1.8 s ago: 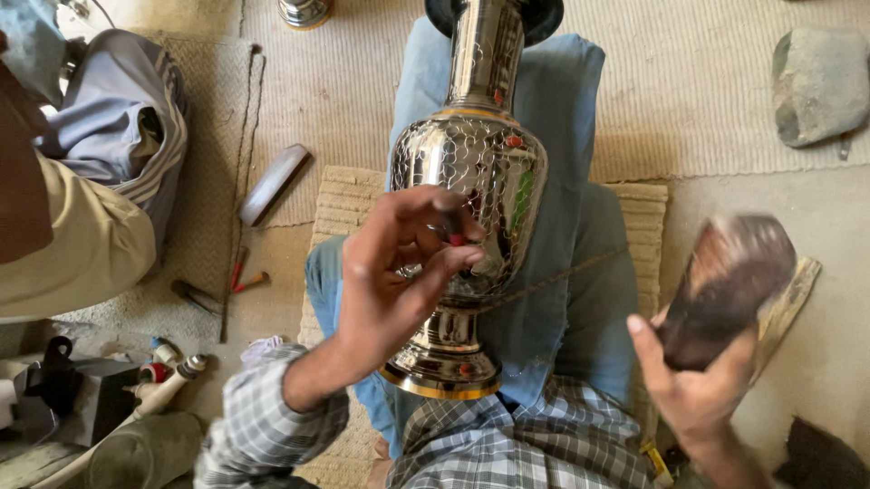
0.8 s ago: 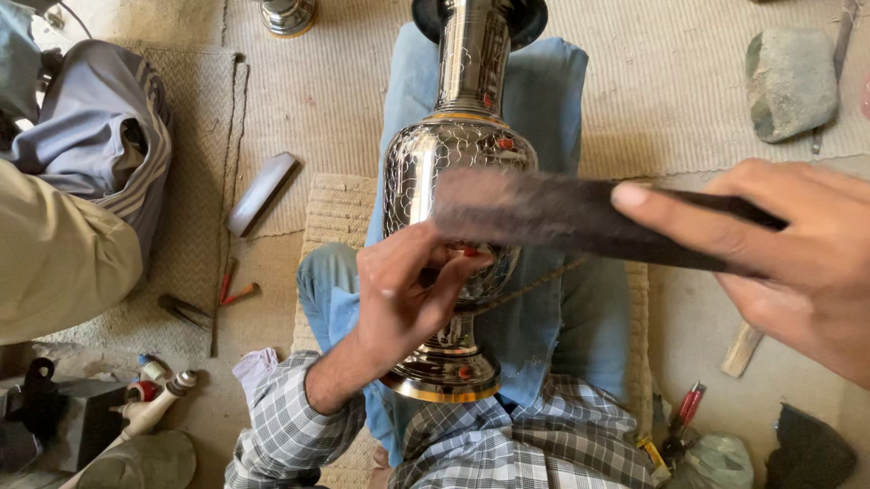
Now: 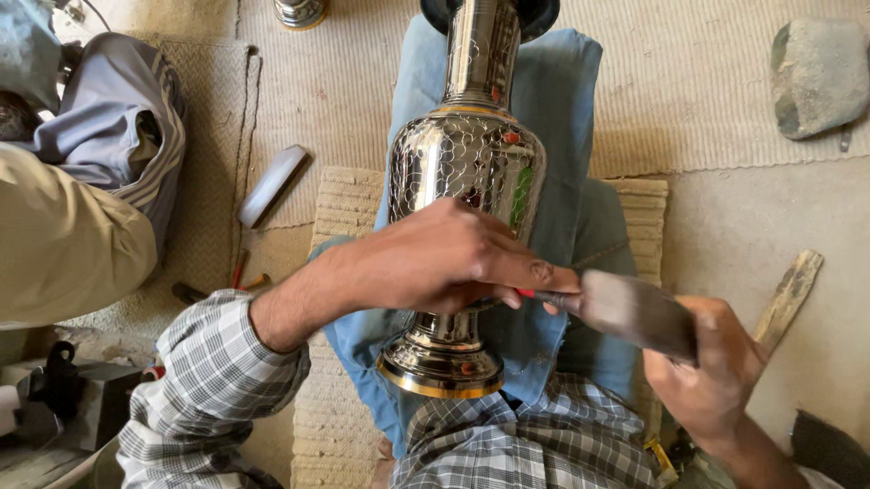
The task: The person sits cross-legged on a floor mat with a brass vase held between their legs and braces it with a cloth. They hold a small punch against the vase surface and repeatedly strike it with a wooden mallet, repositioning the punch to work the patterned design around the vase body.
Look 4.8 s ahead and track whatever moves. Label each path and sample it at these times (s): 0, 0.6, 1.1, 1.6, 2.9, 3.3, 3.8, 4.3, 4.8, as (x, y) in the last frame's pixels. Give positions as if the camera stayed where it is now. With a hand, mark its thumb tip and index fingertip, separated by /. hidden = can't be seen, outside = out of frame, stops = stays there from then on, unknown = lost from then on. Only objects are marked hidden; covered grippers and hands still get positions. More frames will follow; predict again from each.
dark wooden mallet: (639, 315) (657, 338) (701, 366) (639, 295) (620, 279) (663, 262) (683, 360) (693, 349) (669, 315)
small metal punch with red band: (544, 295) (563, 298) (554, 307) (464, 237) hidden (522, 265) (547, 317) (557, 301) (556, 286)
left hand: (519, 303)/(576, 283) (530, 315)/(606, 292) (519, 316)/(588, 305) (475, 242)/(476, 208) (473, 268)/(482, 243) (491, 277)/(528, 242) (506, 325)/(572, 313) (524, 314)/(588, 300) (526, 296)/(582, 275)
right hand: (649, 324)/(673, 311) (611, 348)/(655, 331) (624, 341)/(645, 343) (627, 329)/(685, 292) (748, 298)/(660, 274) (677, 329)/(694, 255) (596, 353)/(634, 338) (595, 357)/(659, 343) (607, 341)/(645, 321)

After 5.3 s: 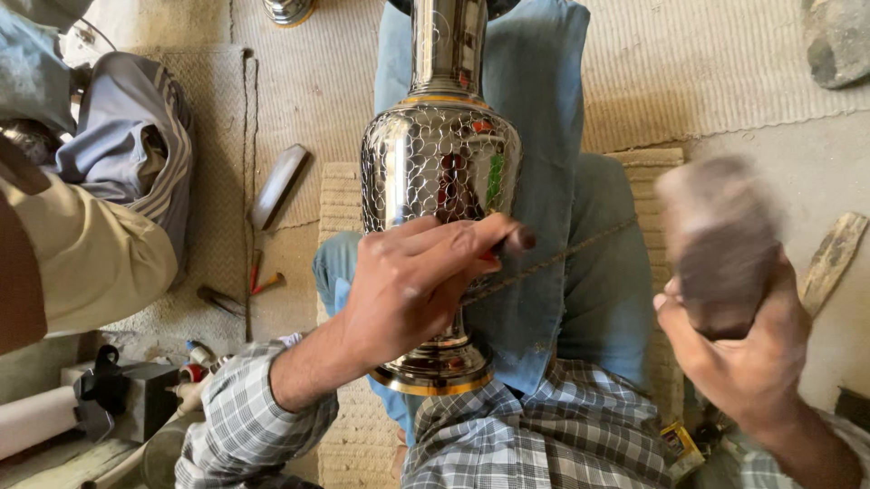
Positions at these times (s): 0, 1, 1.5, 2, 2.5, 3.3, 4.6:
dark wooden mallet: (723, 247) (612, 240) (778, 261) (623, 312) (721, 347) (728, 342) (676, 185)
small metal punch with red band: (503, 246) (478, 250) (543, 259) (553, 290) (555, 303) (559, 296) (502, 235)
left hand: (484, 253)/(519, 232) (483, 255)/(493, 229) (510, 273)/(555, 236) (513, 292)/(581, 271) (520, 314)/(583, 300) (529, 301)/(591, 302) (484, 251)/(504, 210)
right hand: (664, 301)/(708, 269) (713, 280)/(674, 196) (678, 310)/(731, 263) (616, 343)/(660, 309) (619, 350)/(704, 328) (611, 347)/(686, 330) (683, 265)/(699, 175)

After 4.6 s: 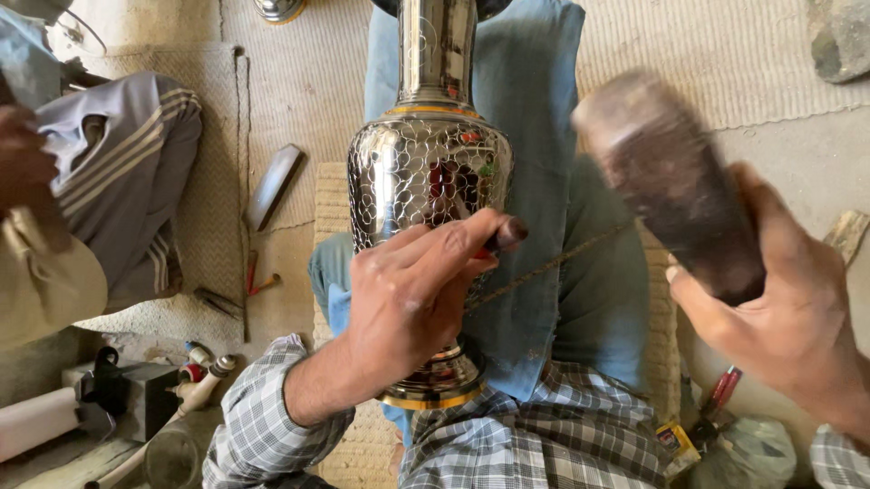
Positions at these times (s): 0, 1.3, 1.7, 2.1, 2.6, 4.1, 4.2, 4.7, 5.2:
dark wooden mallet: (673, 187) (650, 198) (633, 209) (637, 242) (672, 291) (646, 342) (679, 366) (693, 387) (644, 276)
small metal punch with red band: (496, 240) (433, 259) (492, 240) (493, 231) (551, 259) (560, 310) (559, 316) (559, 313) (563, 258)
left hand: (479, 256)/(498, 216) (459, 257)/(433, 239) (478, 257)/(488, 213) (480, 250)/(515, 212) (525, 282)/(588, 239) (518, 315)/(587, 318) (511, 322)/(591, 330) (519, 319)/(595, 322) (520, 280)/(578, 241)
right hand: (680, 267)/(697, 179) (745, 253)/(691, 173) (719, 279)/(686, 187) (672, 307)/(693, 228) (603, 333)/(639, 318) (602, 333)/(627, 333) (612, 330)/(635, 331) (607, 339)/(629, 339) (636, 316)/(686, 285)

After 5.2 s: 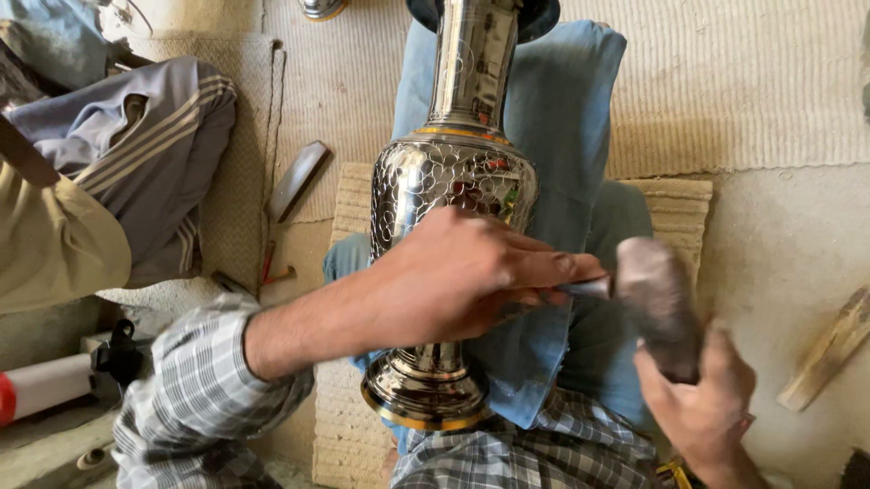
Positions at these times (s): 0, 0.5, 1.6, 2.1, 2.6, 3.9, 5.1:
dark wooden mallet: (659, 310) (822, 186) (656, 232) (797, 375) (675, 373) (745, 265) (667, 210)
small metal punch with red band: (578, 288) (517, 250) (472, 232) (554, 265) (566, 333) (566, 254) (485, 251)
left hand: (531, 304)/(595, 273) (488, 271)/(526, 222) (482, 256)/(476, 211) (522, 288)/(579, 244) (530, 339)/(605, 341) (516, 271)/(578, 224) (487, 264)/(492, 221)
right hand: (646, 348)/(702, 324) (720, 293)/(739, 265) (720, 297)/(714, 198) (702, 345)/(790, 335) (621, 368)/(663, 361) (698, 326)/(748, 273) (803, 277)/(741, 175)

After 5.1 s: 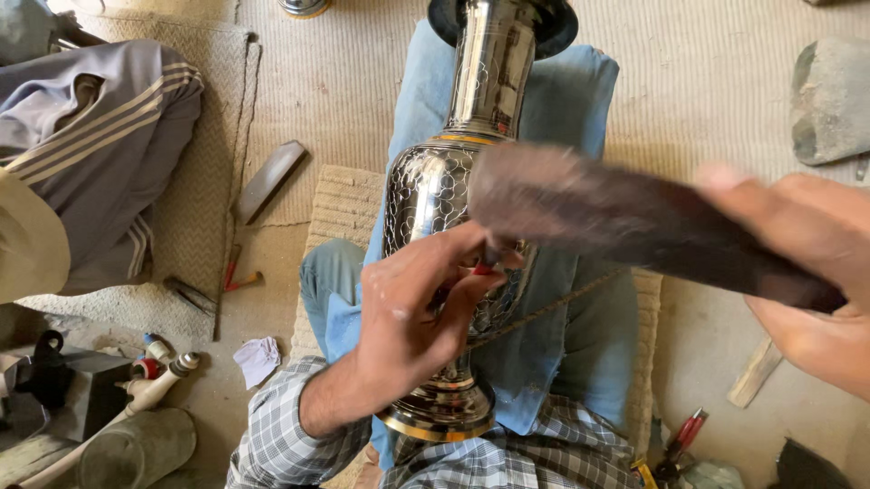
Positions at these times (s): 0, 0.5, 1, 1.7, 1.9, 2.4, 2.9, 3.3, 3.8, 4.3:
dark wooden mallet: (646, 224) (636, 195) (617, 219) (698, 330) (714, 339) (766, 438) (712, 336) (694, 276) (725, 213) (648, 188)
small metal punch with red band: (488, 258) (450, 251) (467, 264) (479, 197) (548, 228) (580, 285) (576, 294) (570, 264) (539, 228) (493, 226)
left hand: (487, 271)/(499, 228) (474, 264)/(444, 224) (479, 271)/(463, 235) (490, 235)/(495, 160) (532, 260)/(574, 203) (540, 302)/(622, 280) (541, 302)/(618, 290) (533, 273)/(603, 241) (501, 255)/(548, 190) (497, 257)/(497, 195)
right hand: (760, 287)/(715, 194) (754, 264)/(711, 190) (768, 274)/(653, 199) (610, 345)/(631, 346) (622, 362)/(650, 360) (684, 387)/(790, 392) (661, 355)/(734, 344) (678, 338)/(738, 288) (727, 284)/(749, 228) (748, 256)/(732, 142)

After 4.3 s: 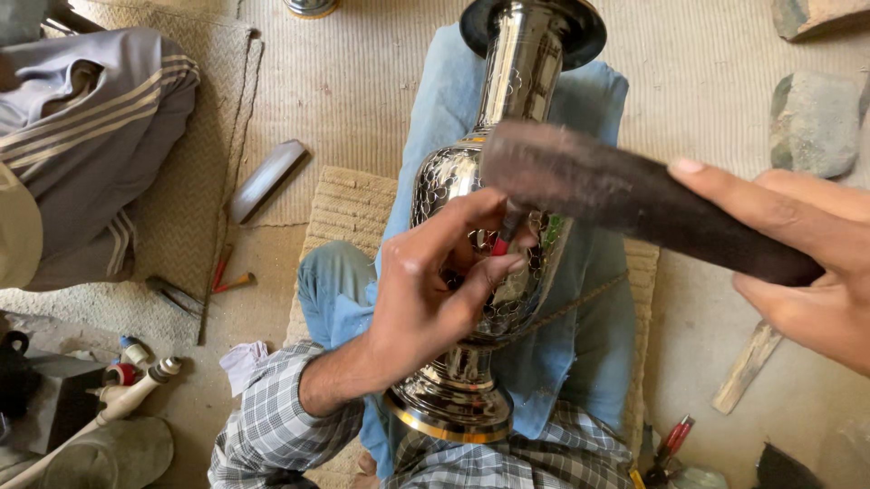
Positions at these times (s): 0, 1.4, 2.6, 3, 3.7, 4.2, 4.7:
dark wooden mallet: (646, 201) (765, 314) (703, 204) (717, 204) (693, 297) (754, 213) (623, 229)
small metal punch with red band: (507, 231) (570, 248) (538, 242) (535, 251) (579, 298) (540, 260) (483, 269)
left hand: (509, 261)/(514, 200) (550, 276)/(603, 221) (522, 268)/(553, 208) (519, 277)/(542, 221) (550, 305)/(614, 277) (510, 272)/(550, 236) (489, 274)/(484, 238)
right hand: (738, 268)/(727, 161) (664, 348)/(743, 318) (722, 289)/(739, 182) (745, 288)/(744, 197) (705, 334)/(763, 312) (738, 314)/(779, 222) (790, 292)/(708, 204)

